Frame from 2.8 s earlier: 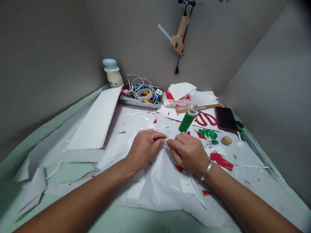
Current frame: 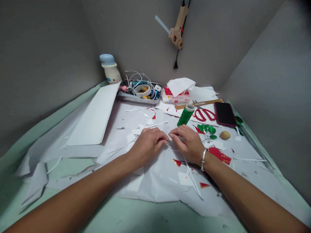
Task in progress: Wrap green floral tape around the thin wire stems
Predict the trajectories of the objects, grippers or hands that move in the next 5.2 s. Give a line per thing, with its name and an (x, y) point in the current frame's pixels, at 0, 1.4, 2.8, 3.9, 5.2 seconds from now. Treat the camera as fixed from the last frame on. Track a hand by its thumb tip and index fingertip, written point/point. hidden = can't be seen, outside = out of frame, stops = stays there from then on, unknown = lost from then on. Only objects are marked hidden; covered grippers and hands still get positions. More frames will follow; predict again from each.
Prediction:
left hand: (166, 141)/(168, 143) (165, 141)/(168, 143) (165, 141)/(167, 143) (167, 138)/(168, 131) (164, 142)/(167, 145)

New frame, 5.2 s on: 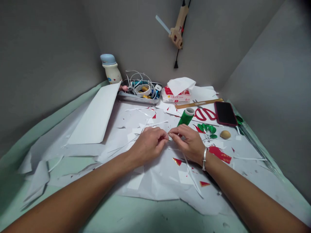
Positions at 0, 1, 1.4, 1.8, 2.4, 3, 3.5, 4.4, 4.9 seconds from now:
left hand: (165, 141)/(167, 144) (164, 134)/(166, 137) (163, 139)/(166, 141) (162, 133)/(165, 136) (165, 137)/(168, 140) (165, 140)/(168, 142) (162, 136)/(165, 139) (163, 137)/(166, 139) (162, 133)/(165, 135)
right hand: (172, 135)/(169, 137) (169, 140)/(166, 141) (171, 137)/(169, 138) (168, 142)/(165, 144) (170, 137)/(167, 139) (172, 134)/(169, 137) (169, 141)/(166, 141) (170, 139)/(167, 139) (168, 143)/(165, 145)

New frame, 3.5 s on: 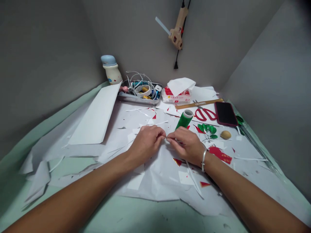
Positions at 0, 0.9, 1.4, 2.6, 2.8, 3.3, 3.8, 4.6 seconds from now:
right hand: (169, 141)/(167, 141) (170, 140)/(167, 140) (168, 143)/(165, 145) (173, 135)/(170, 137) (170, 138)/(167, 140) (173, 135)/(170, 137) (168, 144)/(166, 145) (168, 145)/(166, 146)

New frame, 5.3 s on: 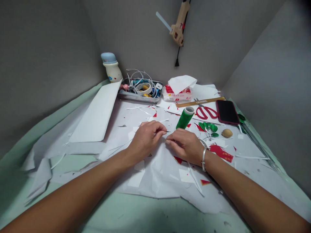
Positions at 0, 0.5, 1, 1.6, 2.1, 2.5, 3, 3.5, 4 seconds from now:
left hand: (164, 132)/(165, 134) (166, 138)/(169, 140) (167, 134)/(169, 134) (167, 135)/(170, 131) (164, 133)/(167, 135) (166, 134)/(167, 136) (163, 135)/(165, 137) (166, 138)/(169, 141) (163, 140)/(166, 141)
right hand: (169, 142)/(167, 144) (172, 134)/(170, 136) (171, 137)/(169, 135) (172, 135)/(169, 135) (170, 136)/(168, 134) (172, 133)/(171, 134) (169, 140)/(166, 140) (172, 133)/(170, 135) (171, 136)/(168, 138)

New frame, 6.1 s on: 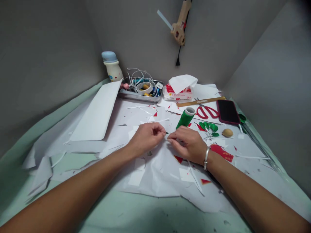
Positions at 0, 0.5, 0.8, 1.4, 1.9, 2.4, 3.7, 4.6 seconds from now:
left hand: (162, 136)/(165, 137) (168, 140)/(168, 141) (164, 136)/(165, 137) (167, 137)/(168, 139) (166, 141)/(168, 142) (162, 135)/(165, 136) (167, 141)/(169, 143) (167, 136)/(171, 137)
right hand: (171, 141)/(168, 142) (172, 135)/(170, 137) (170, 142)/(167, 144) (171, 137)/(168, 139) (173, 135)/(171, 138) (169, 144)/(167, 144) (173, 135)/(170, 137) (173, 135)/(170, 137)

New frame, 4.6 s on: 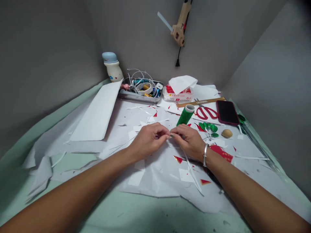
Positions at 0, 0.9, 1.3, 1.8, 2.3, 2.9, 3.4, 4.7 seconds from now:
left hand: (167, 137)/(171, 138) (163, 132)/(165, 134) (167, 140)/(170, 142) (163, 135)/(166, 137) (165, 133)/(168, 135) (167, 137)/(171, 138) (166, 140)/(169, 141) (163, 134)/(166, 135)
right hand: (173, 135)/(170, 137) (170, 142)/(167, 143) (174, 133)/(172, 136) (170, 141)/(168, 141) (171, 139)/(168, 141) (173, 135)/(170, 137) (173, 137)/(170, 138) (169, 144)/(167, 144)

